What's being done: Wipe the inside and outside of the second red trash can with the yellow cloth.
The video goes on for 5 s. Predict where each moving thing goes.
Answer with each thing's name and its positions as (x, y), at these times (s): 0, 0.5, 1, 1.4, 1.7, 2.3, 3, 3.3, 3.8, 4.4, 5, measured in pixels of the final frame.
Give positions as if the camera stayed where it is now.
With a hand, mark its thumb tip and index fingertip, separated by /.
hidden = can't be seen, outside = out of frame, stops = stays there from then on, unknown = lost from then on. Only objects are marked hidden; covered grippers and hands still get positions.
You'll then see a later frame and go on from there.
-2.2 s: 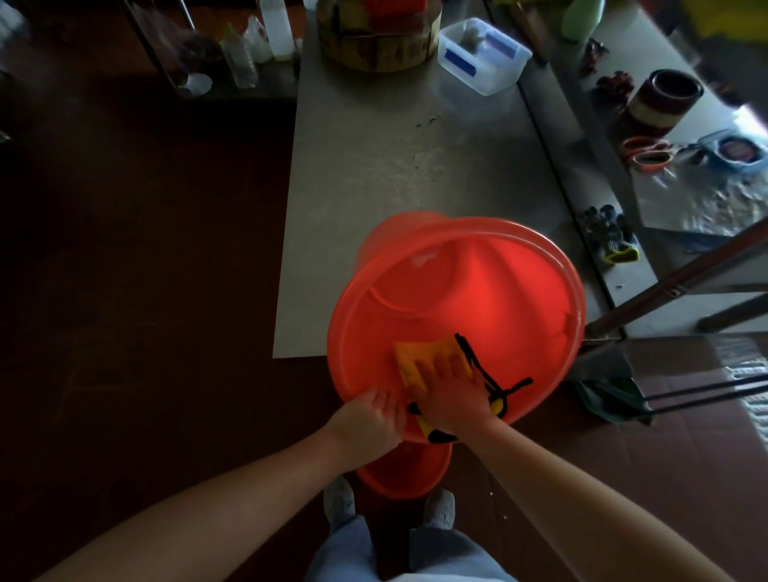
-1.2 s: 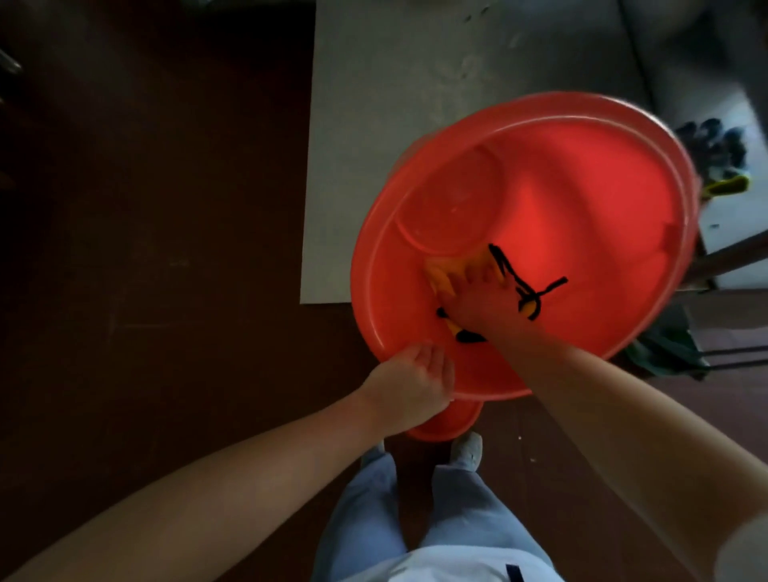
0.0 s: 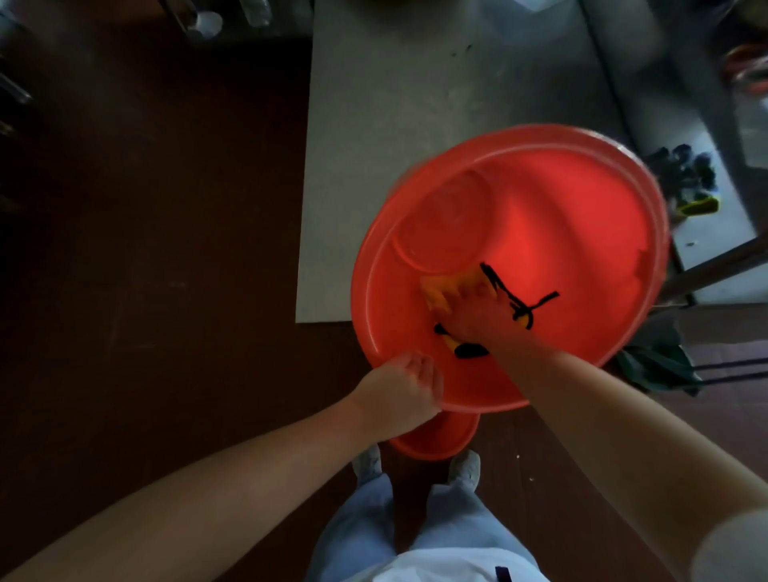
red plastic trash can: (510, 264) (497, 269) (489, 224) (487, 216) (520, 236) (517, 278) (515, 270) (515, 266) (524, 270) (516, 260) (511, 258)
yellow cloth with black trim: (472, 302) (506, 351) (481, 325) (468, 321) (521, 337) (508, 295) (516, 274) (450, 296) (506, 300) (510, 305) (494, 324)
left hand: (440, 400)/(429, 368) (422, 403)/(408, 371) (377, 305)/(376, 292) (430, 362)/(412, 329) (431, 357)/(415, 315) (429, 390)/(424, 353) (442, 389)/(429, 355) (448, 385)/(429, 358) (461, 390)/(434, 360) (456, 390)/(434, 356) (451, 392)/(429, 364)
right hand: (435, 309)/(445, 285) (461, 366)/(471, 331) (492, 379)/(469, 321) (473, 370)/(461, 318) (514, 386)/(514, 327) (478, 307)/(484, 278) (492, 296)/(496, 273) (424, 298)/(432, 274) (469, 315)/(483, 286) (475, 324)/(486, 295) (468, 342)/(481, 312)

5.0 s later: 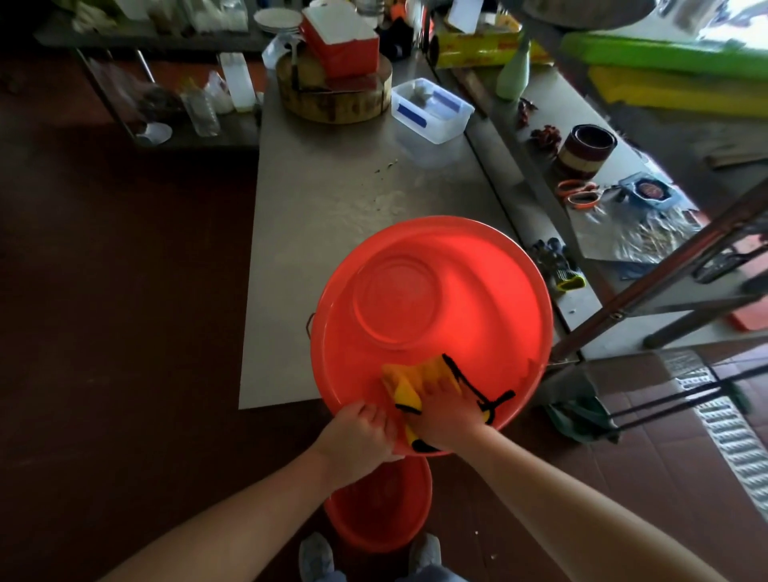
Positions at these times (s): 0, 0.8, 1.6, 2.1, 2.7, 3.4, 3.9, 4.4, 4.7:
red plastic trash can: (432, 334) (445, 330) (440, 324) (453, 320) (443, 323) (405, 323) (432, 320) (437, 334) (429, 324)
yellow cloth with black trim: (426, 392) (417, 365) (436, 405) (416, 355) (422, 406) (430, 384) (406, 362) (435, 335) (388, 359)
left hand: (393, 462)/(371, 436) (402, 456)/(378, 430) (399, 463)/(376, 433) (407, 453)/(380, 431) (377, 456)/(357, 425) (360, 427)/(357, 380) (370, 435)/(363, 399) (368, 450)/(357, 408) (382, 451)/(362, 414)
right hand: (405, 411)/(415, 383) (393, 377)/(406, 347) (412, 422)/(417, 385) (395, 371)/(399, 343) (406, 442)/(401, 382) (455, 431)/(422, 388) (384, 378)/(398, 350) (406, 351)/(413, 338) (372, 375)/(378, 347)

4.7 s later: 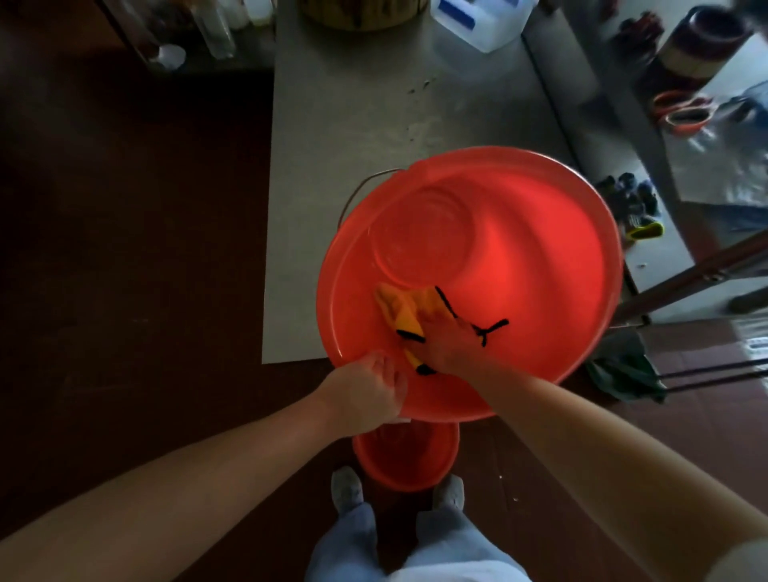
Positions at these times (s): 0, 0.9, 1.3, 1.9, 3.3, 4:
red plastic trash can: (469, 283) (478, 296) (465, 296) (468, 298) (465, 281) (458, 276)
yellow cloth with black trim: (419, 319) (496, 315) (459, 348) (459, 366) (443, 338) (441, 345)
right hand: (401, 337)/(408, 304) (468, 352)/(471, 322) (450, 375)/(454, 337) (430, 390)/(441, 353) (417, 353)/(430, 320) (428, 363)/(427, 328)

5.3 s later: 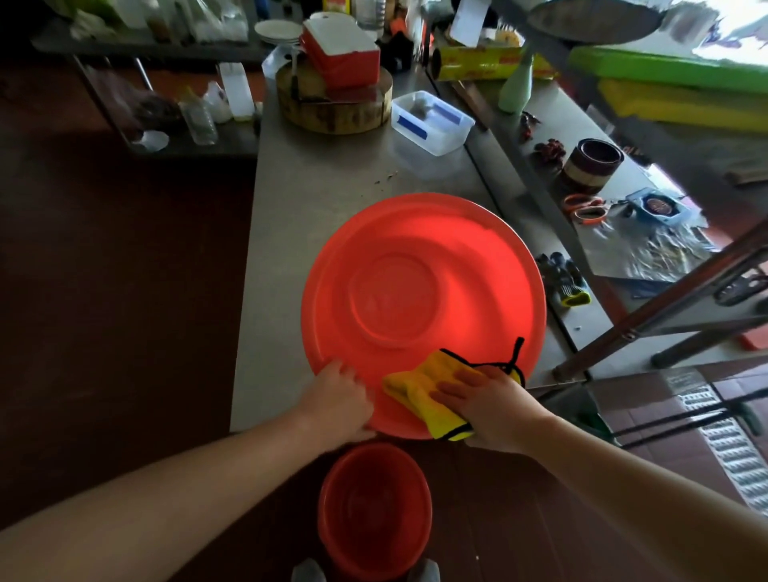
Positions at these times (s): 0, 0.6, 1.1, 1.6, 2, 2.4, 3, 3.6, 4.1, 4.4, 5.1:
red plastic trash can: (422, 313) (437, 340) (447, 345) (455, 360) (451, 363) (431, 340) (435, 336) (430, 333) (438, 336) (448, 328) (434, 333)
yellow cloth with black trim: (438, 391) (407, 371) (390, 368) (428, 386) (472, 381) (436, 412) (417, 375) (428, 407) (414, 380) (409, 359) (439, 410)
left hand: (372, 424)/(358, 391) (377, 461)/(363, 417) (366, 465)/(365, 427) (364, 468)/(365, 433) (378, 483)/(363, 441) (385, 470)/(366, 431) (398, 458)/(380, 421) (395, 461)/(375, 431) (401, 466)/(377, 436) (386, 462)/(371, 441) (318, 393)/(318, 389)
right hand: (462, 438)/(429, 389) (393, 388)/(399, 361) (371, 380)/(375, 352) (409, 409)/(414, 374) (456, 418)/(451, 381) (424, 438)/(424, 399) (398, 387)/(403, 361) (408, 431)/(412, 396) (397, 399)/(404, 369) (391, 379)/(398, 352) (454, 460)/(430, 409)

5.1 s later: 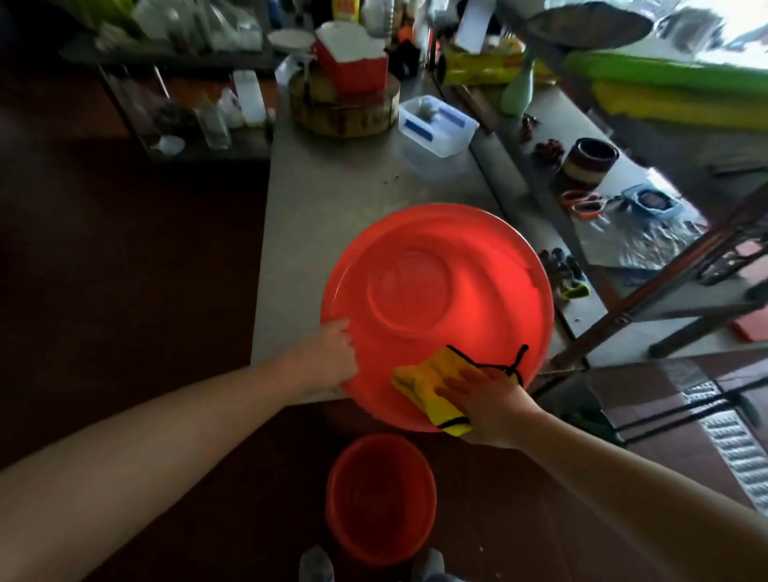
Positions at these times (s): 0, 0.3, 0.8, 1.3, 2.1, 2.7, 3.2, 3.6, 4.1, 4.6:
red plastic trash can: (437, 314) (427, 303) (436, 301) (440, 326) (439, 317) (438, 334) (441, 330) (437, 326) (432, 317) (446, 310)
yellow cloth with black trim: (442, 386) (438, 376) (442, 377) (419, 384) (391, 349) (399, 373) (413, 380) (465, 368) (430, 390) (414, 350)
left hand: (330, 367)/(330, 364) (376, 412)/(365, 376) (351, 383)/(347, 370) (382, 444)/(364, 408) (403, 440)/(380, 409) (391, 443)/(371, 411) (398, 449)/(370, 421) (399, 449)/(369, 420) (397, 439)/(370, 412) (407, 437)/(377, 410)
right hand: (455, 432)/(433, 386) (454, 425)/(429, 378) (468, 419)/(438, 377) (402, 403)/(412, 375) (372, 365)/(378, 345) (389, 393)/(394, 362) (394, 402)/(403, 377) (446, 398)/(449, 369) (403, 407)/(416, 377) (388, 359)/(403, 337)

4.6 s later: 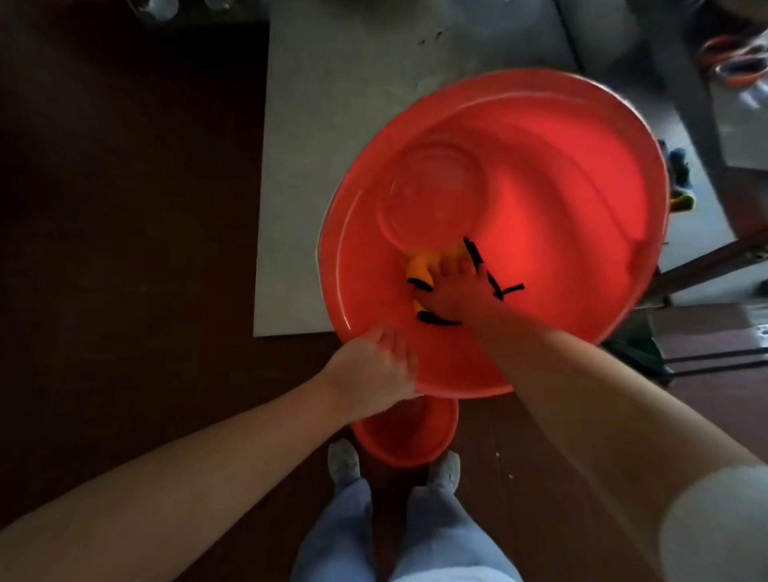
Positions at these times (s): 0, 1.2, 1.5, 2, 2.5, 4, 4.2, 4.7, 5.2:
red plastic trash can: (493, 233) (498, 241) (487, 226) (484, 224) (487, 219) (514, 257) (496, 248) (499, 263) (512, 261)
yellow cloth with black trim: (445, 277) (454, 280) (446, 298) (469, 332) (467, 326) (443, 286) (459, 286) (452, 310) (459, 322)
left hand: (428, 392)/(394, 356) (415, 386)/(380, 351) (412, 379)/(381, 345) (353, 298)/(346, 285) (404, 357)/(395, 324) (420, 387)/(400, 345) (430, 389)/(406, 345) (426, 396)/(400, 350) (424, 393)/(396, 359)
right hand: (413, 288)/(432, 260) (422, 288)/(441, 258) (419, 313)/(426, 274) (489, 384)/(461, 323) (487, 377)/(460, 319) (417, 285)/(426, 254) (435, 292)/(446, 266) (438, 328)/(446, 294) (432, 342)/(443, 304)

